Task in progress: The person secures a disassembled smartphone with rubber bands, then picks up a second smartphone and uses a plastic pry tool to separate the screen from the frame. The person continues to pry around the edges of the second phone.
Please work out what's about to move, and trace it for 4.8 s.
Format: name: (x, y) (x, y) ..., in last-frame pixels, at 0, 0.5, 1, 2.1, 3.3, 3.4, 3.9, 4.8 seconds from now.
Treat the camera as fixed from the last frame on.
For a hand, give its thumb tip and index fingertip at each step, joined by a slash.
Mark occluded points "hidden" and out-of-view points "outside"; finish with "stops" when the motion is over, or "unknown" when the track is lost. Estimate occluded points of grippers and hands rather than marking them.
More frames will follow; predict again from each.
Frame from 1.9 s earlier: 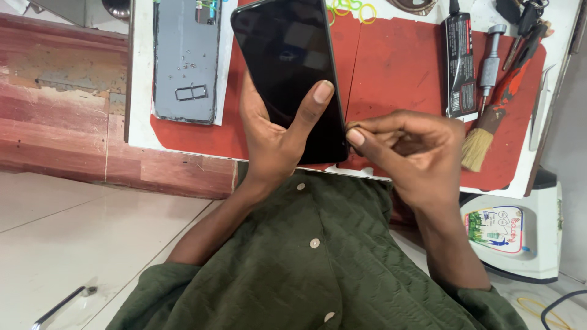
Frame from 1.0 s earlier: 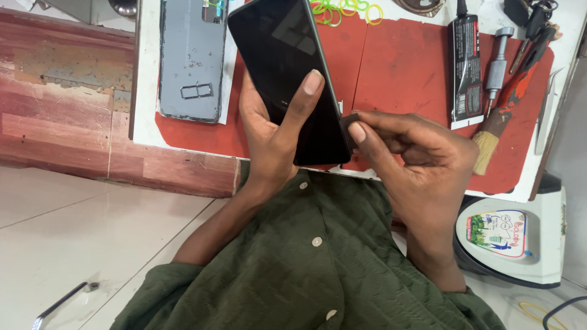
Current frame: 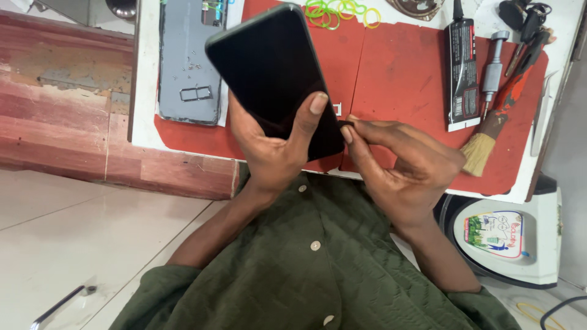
green Samsung smartphone: (279, 84) (282, 81) (282, 80) (286, 89) (289, 83) (290, 82) (289, 79) (309, 71)
small black plastic pry pick: (345, 125) (348, 125) (346, 130) (339, 132) (341, 126) (340, 129) (342, 124) (369, 120)
left hand: (318, 100)/(281, 71) (315, 90)/(281, 63) (314, 87)/(284, 62) (320, 100)/(289, 72) (317, 91)/(294, 64) (316, 90)/(292, 61) (316, 85)/(293, 55) (342, 81)/(312, 55)
right hand: (348, 127)/(356, 119) (355, 128)/(356, 116) (354, 132)/(355, 121) (342, 132)/(349, 130) (346, 130)/(349, 122) (345, 133)/(350, 125) (345, 130)/(350, 122) (375, 127)/(378, 117)

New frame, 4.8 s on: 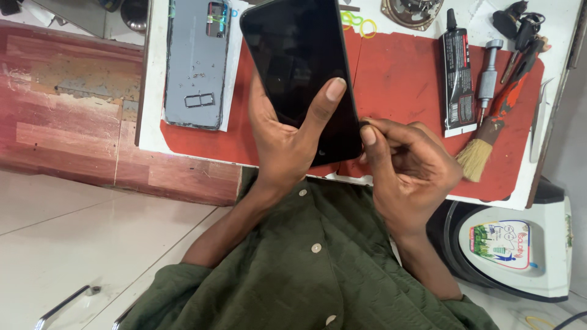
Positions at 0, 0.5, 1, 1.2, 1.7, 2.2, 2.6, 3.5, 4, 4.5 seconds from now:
green Samsung smartphone: (305, 78) (305, 77) (298, 87) (296, 88) (292, 86) (287, 92) (289, 94) (337, 156) (348, 157) (355, 158)
small black plastic pry pick: (363, 125) (366, 122) (373, 123) (362, 128) (356, 131) (348, 128) (354, 130) (380, 135) (397, 138) (405, 146)
left hand: (336, 87)/(308, 63) (335, 80)/(284, 42) (309, 77)/(303, 66) (311, 85)/(302, 73) (318, 89)/(299, 66) (329, 110)/(293, 78) (330, 111)/(296, 79) (367, 189)/(358, 194) (371, 193)/(356, 207) (362, 179)/(345, 211)
right hand: (369, 131)/(372, 122) (375, 125)/(386, 120) (383, 120)/(385, 110) (373, 124)/(380, 116) (364, 128)/(372, 119) (351, 129)/(361, 131) (361, 130)/(368, 122) (425, 124)/(426, 126) (410, 133)/(414, 132) (425, 143)/(426, 142)

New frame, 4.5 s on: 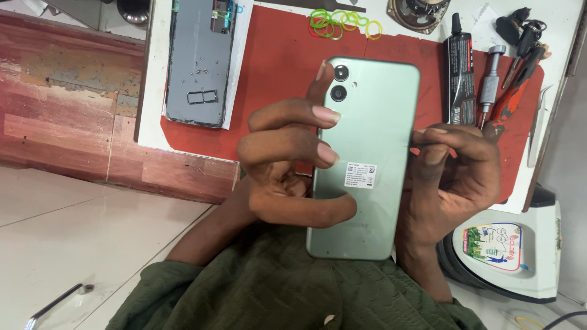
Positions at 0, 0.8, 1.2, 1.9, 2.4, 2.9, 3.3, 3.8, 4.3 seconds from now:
green Samsung smartphone: (363, 158) (338, 201) (312, 118) (309, 119) (311, 122) (309, 121) (306, 123) (305, 118) (293, 93)
small black plastic pry pick: (414, 146) (380, 144) (365, 143) (359, 137) (357, 134) (361, 136) (355, 133) (354, 132) (351, 105)
left hand: (369, 180)/(353, 213) (336, 213)/(335, 184) (317, 83)/(311, 64) (319, 87)/(310, 68) (346, 111)/(302, 92) (342, 106)/(301, 91) (339, 115)/(293, 101) (336, 103)/(296, 86) (294, 54)/(277, 56)
right hand: (435, 143)/(435, 143) (429, 156)/(428, 151) (378, 141)/(382, 128) (368, 135)/(375, 121) (361, 138)/(372, 134) (363, 142)/(376, 141) (358, 132)/(371, 135) (361, 134)/(368, 127) (364, 107)/(369, 93)

